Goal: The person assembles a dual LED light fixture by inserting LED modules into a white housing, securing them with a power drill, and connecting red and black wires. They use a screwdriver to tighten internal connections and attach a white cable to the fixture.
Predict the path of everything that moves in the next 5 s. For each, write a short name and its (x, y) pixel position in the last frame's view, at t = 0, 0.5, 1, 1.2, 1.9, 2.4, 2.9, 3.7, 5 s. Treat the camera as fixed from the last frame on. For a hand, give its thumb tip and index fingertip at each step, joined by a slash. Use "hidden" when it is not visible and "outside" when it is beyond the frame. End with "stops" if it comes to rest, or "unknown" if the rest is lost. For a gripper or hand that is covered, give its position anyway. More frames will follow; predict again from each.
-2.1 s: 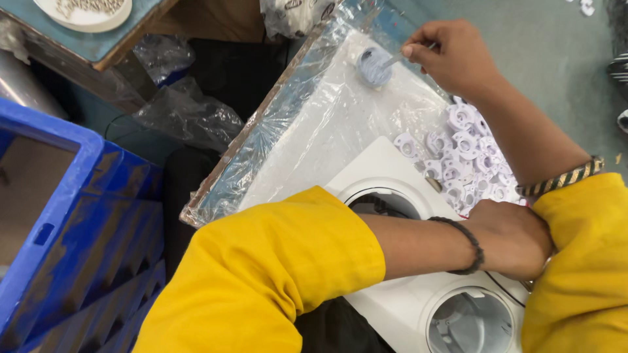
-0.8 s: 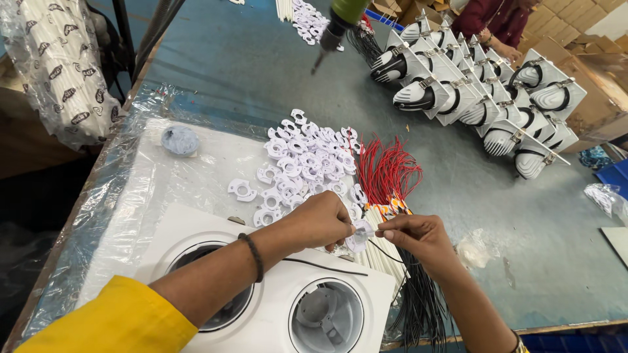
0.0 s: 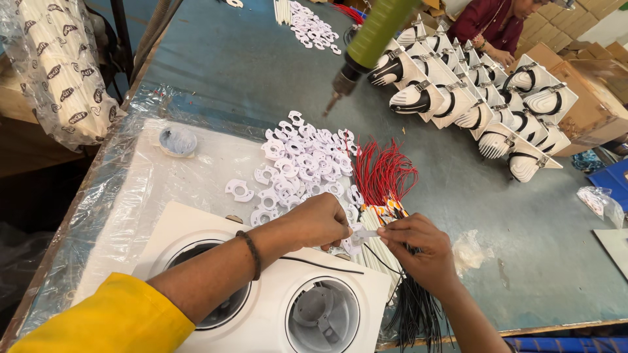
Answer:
thin paste applicator stick: (369, 233) (376, 230) (384, 230) (384, 223) (190, 149) hidden hidden hidden hidden
LED module with red and black wires: (355, 238) (356, 239) (358, 238) (358, 238) hidden hidden hidden (335, 293) (334, 308)
white dual light housing: (267, 299) (267, 299) (267, 299) (267, 299) (267, 299) (267, 299) (277, 299) (278, 292) (278, 292)
left hand: (348, 234)/(341, 243) (349, 236)/(339, 244) (347, 237)/(341, 238) (346, 239)/(341, 237) (349, 229)/(353, 216) (348, 234)/(347, 226) (357, 216)/(350, 218) (325, 291)/(316, 290) (323, 316)/(321, 308)
right hand: (384, 239)/(382, 231) (395, 237)/(396, 230) (401, 227)/(395, 225) (397, 219)/(392, 216) (199, 141)/(196, 139) (227, 160)/(196, 138) (374, 304)/(375, 288) (367, 323)/(372, 282) (349, 308)/(337, 298)

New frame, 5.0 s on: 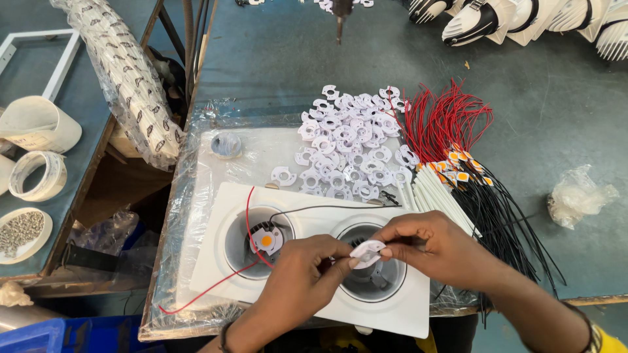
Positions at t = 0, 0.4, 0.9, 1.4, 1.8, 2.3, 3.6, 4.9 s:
LED module with red and black wires: (367, 254) (366, 254) (366, 252) (366, 250) (358, 251) (360, 252) (356, 263) (354, 260)
left hand: (353, 262)/(352, 255) (381, 315)/(337, 290) (405, 341)/(356, 284) (408, 323)/(358, 258) (394, 342)/(363, 254) (357, 308)/(359, 271) (363, 313)/(354, 275) (361, 296)/(357, 273)
right hand: (384, 253)/(372, 246) (391, 260)/(377, 255) (389, 259)/(390, 254) (391, 262)/(397, 257) (386, 263)/(390, 258) (392, 265)/(377, 256) (377, 324)/(373, 316) (429, 285)/(426, 281)

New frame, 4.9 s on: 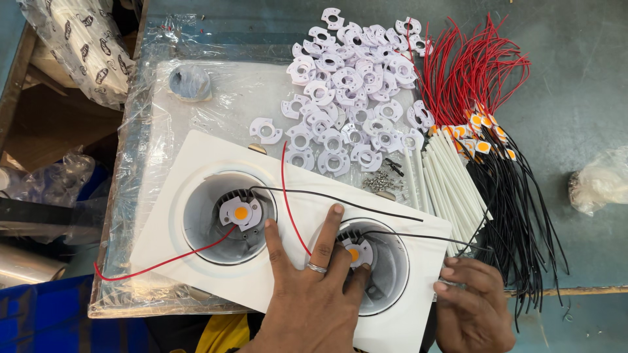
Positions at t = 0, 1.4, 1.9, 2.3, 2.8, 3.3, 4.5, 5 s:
LED module with red and black wires: (354, 254) (337, 254) (355, 262) (356, 258) (358, 264) (359, 259) (363, 255) (369, 267)
left hand: (361, 301)/(357, 269) (339, 283)/(349, 261) (362, 283)/(367, 268) (362, 307)/(358, 273) (365, 282)/(350, 281) (365, 294)/(357, 273) outside/(341, 292) (373, 314)/(356, 293)
right hand: (439, 284)/(438, 282) (421, 190)/(419, 185) (410, 187)/(407, 180) (411, 191)/(409, 184) (405, 193)/(403, 187) (545, 151)/(542, 148) (486, 113)/(489, 99) outside

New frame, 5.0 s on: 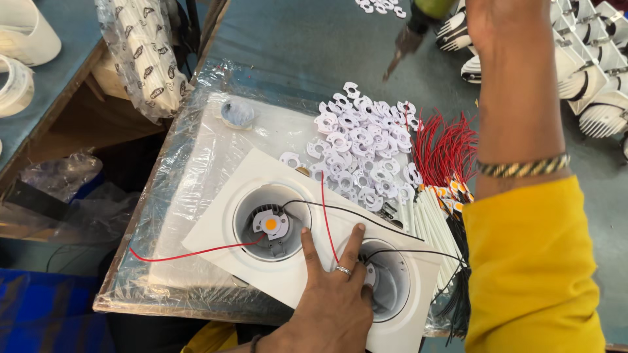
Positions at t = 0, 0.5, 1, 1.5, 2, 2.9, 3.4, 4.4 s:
LED module with red and black wires: (369, 275) (370, 269) (369, 265) (369, 266) (370, 267) (355, 263) (354, 265) (361, 265)
green electric screwdriver: (432, 10) (509, 220) (482, 231) (462, 251) (454, 257) (531, 208) (482, 124) (511, 139)
left hand: (368, 315)/(352, 297) (379, 349)/(341, 298) outside/(343, 291) outside/(337, 301) outside/(334, 312) outside/(356, 267) outside/(352, 272) (352, 259)/(403, 218)
right hand: (536, 44)/(521, 59) (621, 221)/(562, 224) (627, 289)/(516, 211) (570, 337)/(522, 230) (550, 297)/(509, 244) outside/(566, 147) (556, 96)/(522, 89) (528, 136)/(512, 122)

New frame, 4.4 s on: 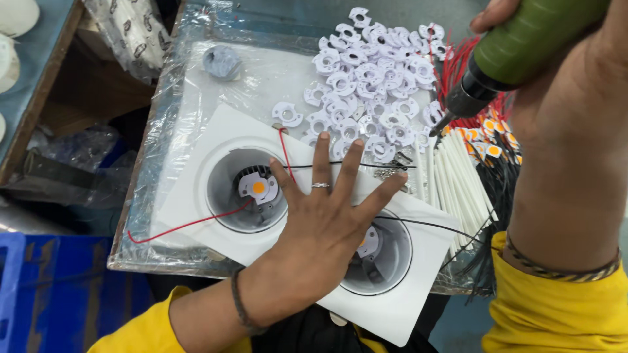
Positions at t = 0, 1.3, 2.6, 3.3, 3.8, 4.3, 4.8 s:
white dual light housing: (309, 221) (318, 215) (297, 206) stops
green electric screwdriver: (530, 41) (575, 5) hidden outside hidden hidden hidden
left hand: (350, 226)/(399, 174) (347, 221)/(340, 155) (331, 228)/(322, 161) (336, 216)/(328, 145) (335, 197)/(333, 133) (331, 200)/(327, 135) (332, 201)/(328, 137)
right hand: (566, 29)/(544, 15) (536, 64)/(559, 55) (414, 165)/(412, 160) (407, 164)/(411, 163) (497, 134)/(497, 130) (368, 244)/(365, 231) (447, 130)/(441, 105)

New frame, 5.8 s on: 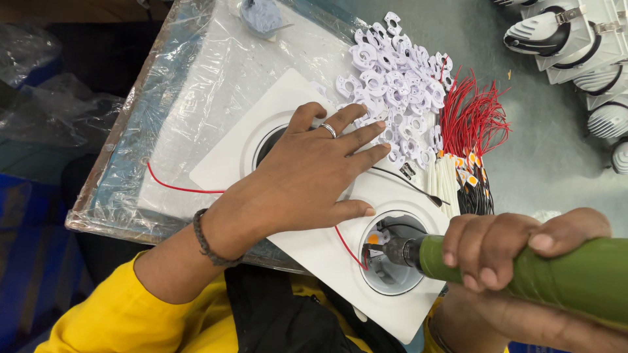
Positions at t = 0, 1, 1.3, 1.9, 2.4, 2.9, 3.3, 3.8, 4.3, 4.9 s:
white dual light housing: (341, 208) (341, 208) (341, 208) (338, 205) (325, 204) (323, 202) (320, 203) (338, 199) (335, 200) (332, 199)
green electric screwdriver: (535, 270) (479, 288) (545, 246) hidden hidden hidden hidden hidden hidden hidden
left hand: (367, 213)/(383, 146) (361, 214)/(376, 147) (372, 217)/(390, 145) (430, 218)/(388, 191) (420, 217)/(391, 189) (416, 215)/(387, 186) (414, 215)/(386, 184) (413, 175)/(382, 153) (408, 179)/(381, 159) (406, 182)/(372, 167)
right hand: outside/(538, 255) (534, 307)/(506, 284) outside/(575, 216) (484, 265)/(489, 253) (396, 279)/(364, 254) (392, 271)/(376, 259) (407, 249)/(387, 224) (385, 229)/(398, 229) (416, 245)/(421, 236) (441, 243)/(438, 230)

